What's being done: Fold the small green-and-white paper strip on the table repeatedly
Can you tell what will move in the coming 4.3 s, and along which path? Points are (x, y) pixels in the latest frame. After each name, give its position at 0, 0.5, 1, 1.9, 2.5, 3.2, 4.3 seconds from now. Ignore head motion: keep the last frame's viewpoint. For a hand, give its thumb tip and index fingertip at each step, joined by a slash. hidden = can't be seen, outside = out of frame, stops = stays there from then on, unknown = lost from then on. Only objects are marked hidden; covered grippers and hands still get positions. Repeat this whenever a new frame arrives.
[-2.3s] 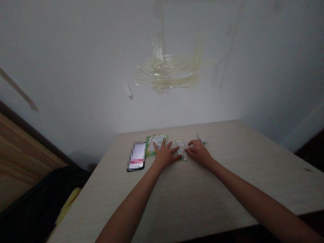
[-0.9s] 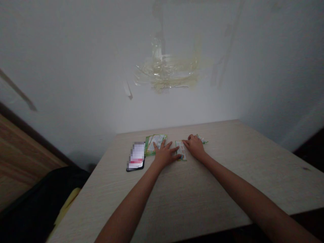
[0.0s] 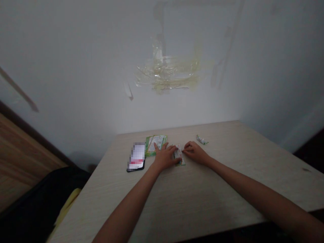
right hand: (184, 151)/(183, 153) (185, 155)/(184, 155) (183, 149)/(183, 150) (181, 144)/(180, 143) (182, 148)/(182, 148) (182, 151)/(182, 151) (185, 162)/(185, 161)

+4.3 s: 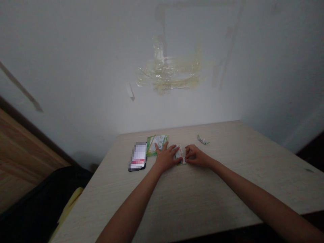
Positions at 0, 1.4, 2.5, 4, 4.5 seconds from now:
right hand: (186, 162)/(186, 161) (186, 161)/(186, 160) (184, 149)/(182, 149) (182, 146)/(182, 147) (183, 150)/(184, 151)

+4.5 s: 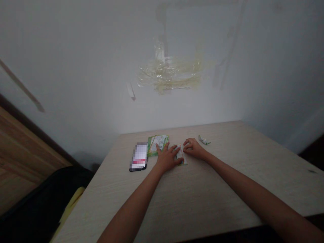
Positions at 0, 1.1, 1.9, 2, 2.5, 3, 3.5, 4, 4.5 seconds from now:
right hand: (184, 150)/(185, 151) (188, 162)/(187, 162) (187, 165)/(188, 165) (187, 163)/(187, 163) (187, 165)/(188, 165) (186, 163)/(183, 158) (186, 158)/(185, 156) stops

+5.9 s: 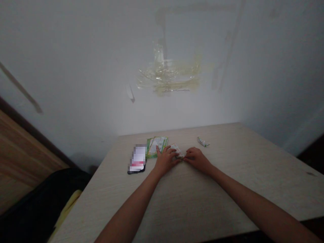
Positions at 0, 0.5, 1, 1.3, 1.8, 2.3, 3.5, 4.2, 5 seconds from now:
left hand: (181, 161)/(180, 156) (180, 160)/(174, 144) (179, 160)/(179, 155) (183, 165)/(179, 154) (183, 164)/(180, 153) (182, 160)/(181, 154) (177, 154)/(175, 142) (180, 158)/(180, 154) (182, 159)/(183, 151)
right hand: (184, 159)/(184, 160) (190, 155)/(187, 147) (190, 156)/(185, 152) (189, 157)/(184, 152) (191, 156)/(184, 153) (195, 155)/(185, 152) (186, 153)/(189, 142) (187, 155)/(185, 154) (187, 151)/(185, 150)

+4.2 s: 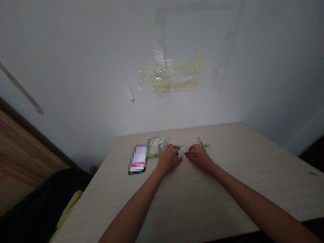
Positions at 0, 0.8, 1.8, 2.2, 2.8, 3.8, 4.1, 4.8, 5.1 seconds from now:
right hand: (188, 155)/(186, 154) (187, 151)/(186, 150) (187, 156)/(186, 157) (187, 161)/(185, 162) (187, 163)/(186, 163) (190, 156)/(186, 153) (189, 156)/(185, 153) (187, 156)/(185, 153) (185, 154)/(187, 151)

